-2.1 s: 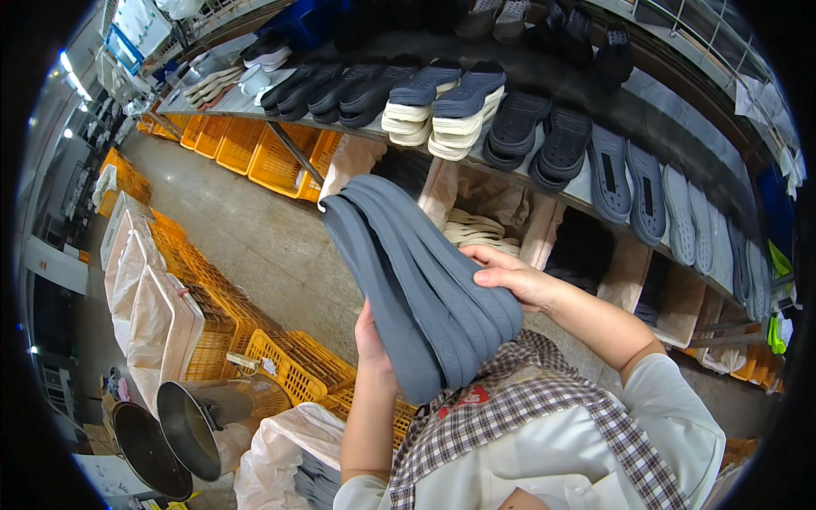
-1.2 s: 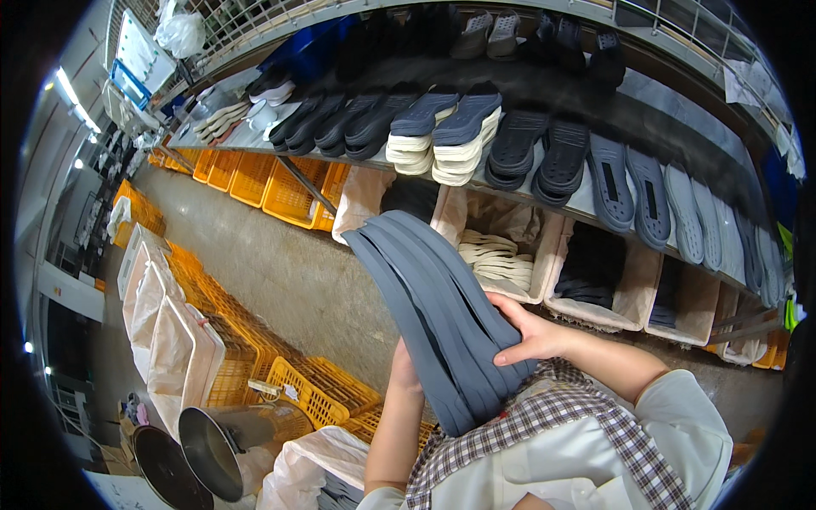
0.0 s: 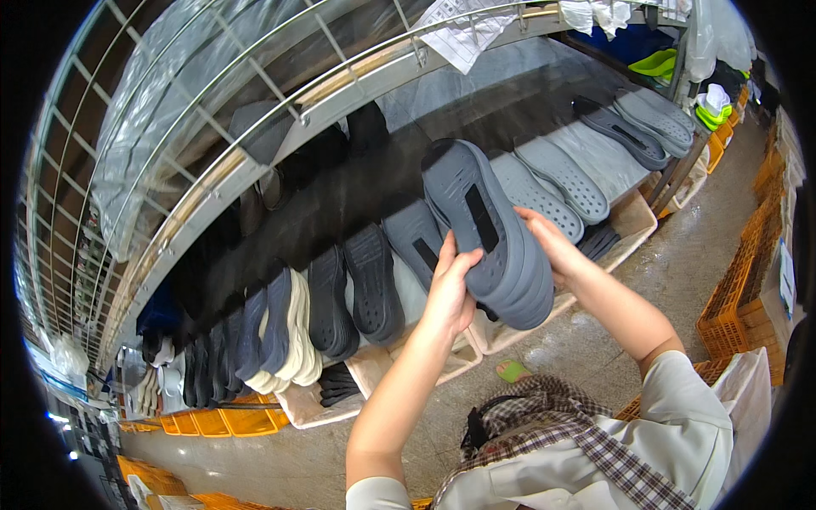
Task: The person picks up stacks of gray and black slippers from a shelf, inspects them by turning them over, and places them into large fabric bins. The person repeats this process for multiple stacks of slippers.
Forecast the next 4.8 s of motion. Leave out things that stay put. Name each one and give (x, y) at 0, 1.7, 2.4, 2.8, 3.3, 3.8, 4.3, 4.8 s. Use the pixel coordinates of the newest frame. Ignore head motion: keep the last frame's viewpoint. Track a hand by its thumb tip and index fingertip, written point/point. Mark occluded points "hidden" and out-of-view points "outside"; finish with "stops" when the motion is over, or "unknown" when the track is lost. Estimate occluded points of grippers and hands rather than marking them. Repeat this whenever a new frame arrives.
stack of gray slipper soles: (491, 236) (487, 217) stops
stack of gray slipper soles: (367, 134) (332, 264) outside outside outside outside outside outside
left hand: (479, 252)/(465, 225) (299, 379)/(293, 352) (319, 508)/(320, 482) (343, 508)/(349, 484) (345, 504)/(351, 481) (337, 505)/(336, 480) outside/(348, 493) outside/(373, 489)
right hand: (523, 222)/(514, 209) (399, 362)/(381, 325) outside/(338, 470) (350, 503)/(355, 467) outside/(344, 474) outside/(341, 479) (393, 484)/(342, 460) (396, 480)/(375, 463)

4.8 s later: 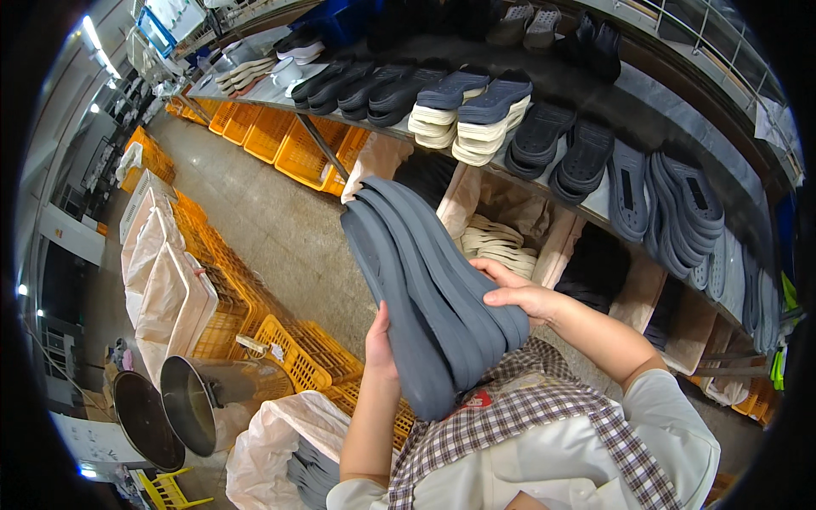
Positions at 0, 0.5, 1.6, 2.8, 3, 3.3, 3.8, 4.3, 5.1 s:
stack of gray slipper soles: (431, 293) (437, 309) (439, 305) (409, 308) (409, 292) (426, 333) (390, 354) (215, 410) (203, 412)
single gray slipper sole with black strip: (627, 191) (627, 191) (625, 205) (408, 313) (423, 290) (431, 324) (381, 358) (201, 413) hidden
left hand: (389, 301)/(417, 290) (416, 301)/(434, 294) (437, 302)/(452, 290) (391, 309)/(383, 292) (406, 298)/(384, 299) (361, 321)/(324, 303) (337, 400)/(318, 371) (236, 469)/(221, 468) (199, 432)/(184, 416)
right hand: (488, 293)/(464, 266) (490, 322)/(474, 281) (622, 251)/(620, 244) (409, 274)/(404, 260) (406, 271)/(398, 266) (420, 328)/(406, 331) (361, 355)/(371, 357) (280, 260)/(283, 262) (378, 336)/(380, 331)

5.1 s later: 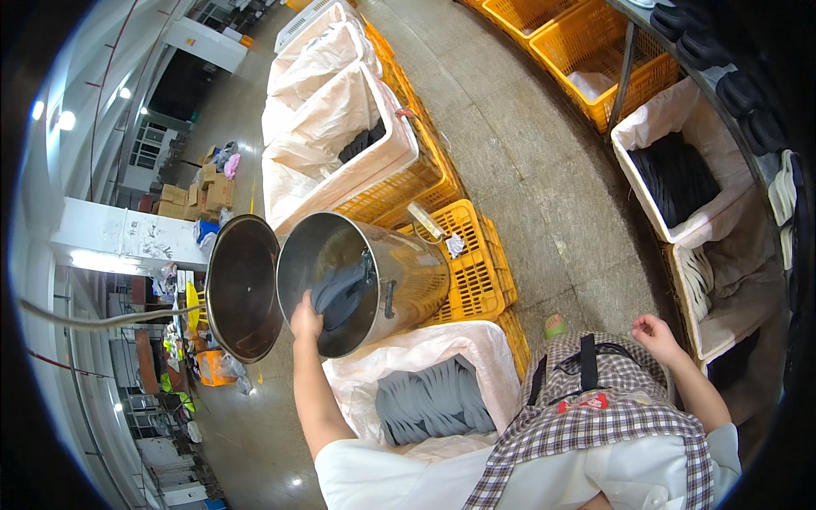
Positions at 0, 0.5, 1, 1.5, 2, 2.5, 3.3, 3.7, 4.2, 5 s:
stack of gray slipper soles: (339, 293) (353, 290) (312, 287) (305, 305) (311, 283) (529, 110) (730, 456) (727, 454) (704, 444) (705, 454)
left hand: (320, 316)/(308, 291) (337, 300)/(333, 275) (298, 336)/(284, 311) (290, 355)/(273, 331) (301, 295)/(294, 272) (546, 226)/(540, 223) (740, 437)/(751, 418) (734, 456)/(735, 456) (696, 464)/(705, 453) (699, 465)/(705, 459)
right hand: (633, 335)/(634, 329) (631, 360)/(636, 351) (649, 376)/(654, 367) (672, 407)/(676, 399) (661, 391)/(663, 387) (643, 420)/(645, 416) (598, 489)/(595, 485) (586, 475)/(581, 473) (610, 448)/(609, 445) (617, 475)/(616, 474)

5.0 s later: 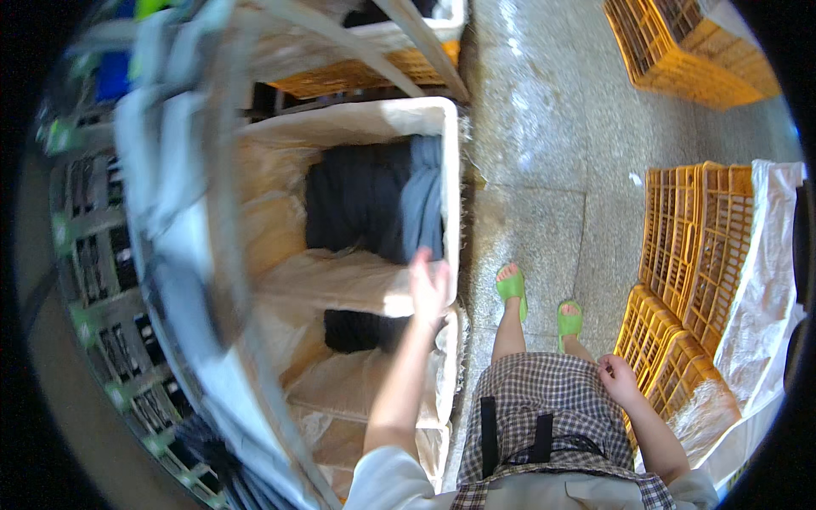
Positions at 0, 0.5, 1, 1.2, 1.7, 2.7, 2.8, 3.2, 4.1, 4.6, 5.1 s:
stack of gray slipper soles: (242, 474) (242, 474) (242, 474) (267, 483) outside outside hidden outside outside hidden hidden
left hand: (445, 268)/(427, 253) outside (235, 461)/(233, 448) (233, 440)/(227, 424) outside unknown
right hand: (601, 374)/(602, 369) (594, 361)/(595, 350) (370, 486)/(367, 452) outside/(325, 464) outside/(354, 509) outside outside outside outside outside outside

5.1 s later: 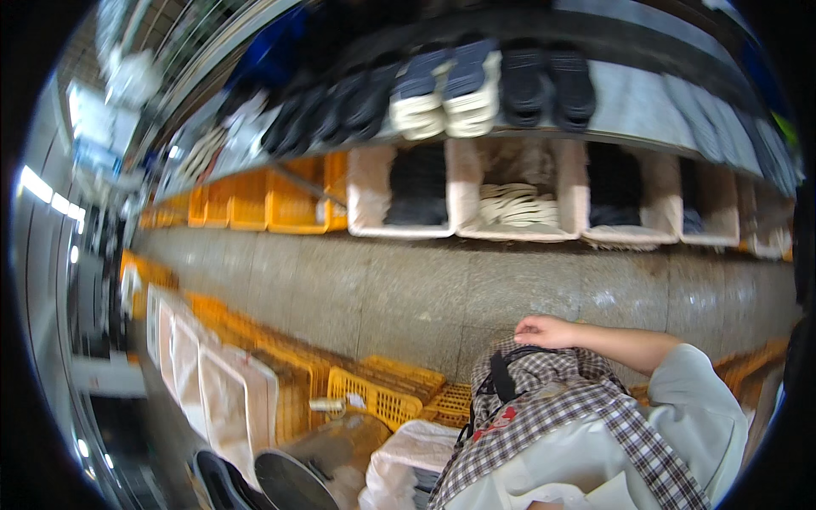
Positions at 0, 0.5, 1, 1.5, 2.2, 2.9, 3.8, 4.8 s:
stack of gray slipper soles: (223, 482) (437, 230) (704, 186) (700, 199) (694, 203) stops
stack of black slipper soles: outside outside outside outside outside outside outside (653, 233)
left hand: (281, 500)/(257, 501) (406, 271)/(409, 272) (684, 175)/(672, 156) (682, 186)/(697, 176) (689, 210)/(695, 191) (667, 110)/(669, 89) outside (568, 216)/(578, 202)
right hand: (516, 340)/(516, 337) (614, 326)/(606, 326) (650, 357)/(640, 362) (606, 351)/(598, 350) (617, 333)/(612, 331) (677, 302)/(671, 307) (581, 275)/(579, 288) (646, 287)/(646, 261)

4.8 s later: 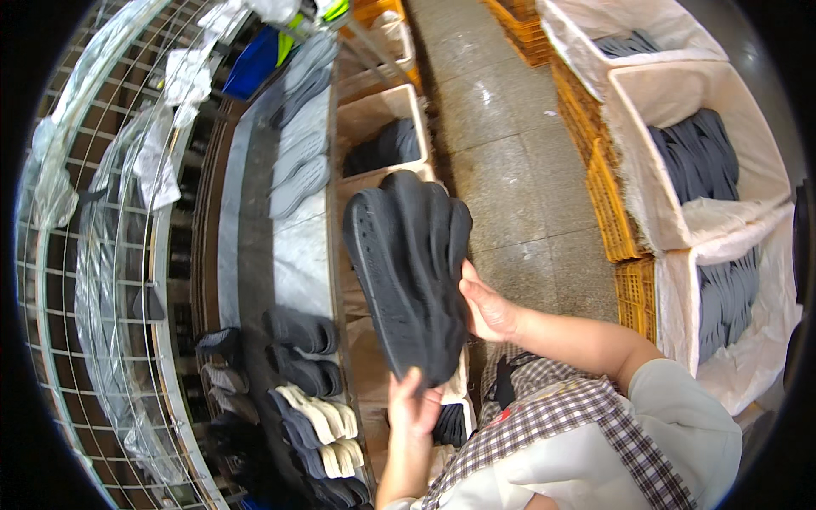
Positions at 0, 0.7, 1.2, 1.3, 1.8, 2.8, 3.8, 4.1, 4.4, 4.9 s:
stack of black slipper soles: (411, 274) (432, 310) (427, 300) (410, 283) (447, 329) (380, 325) (312, 280) stops
left hand: (413, 372)/(402, 349) (409, 330)/(432, 300) (416, 326)/(423, 293) (418, 321)/(420, 293) (430, 334)/(451, 311) (337, 330)/(343, 314) (237, 336)/(243, 341) (237, 342)/(243, 347) (235, 369)/(233, 375) (234, 354)/(237, 361)
right hand: (463, 282)/(445, 257) (466, 364)/(484, 284) (459, 356)/(486, 269) (468, 347)/(485, 260) (510, 334)/(491, 304) (425, 299)/(412, 292) (386, 270)/(384, 281) (441, 315)/(443, 323) (441, 332)/(444, 338) (459, 344)/(463, 348)

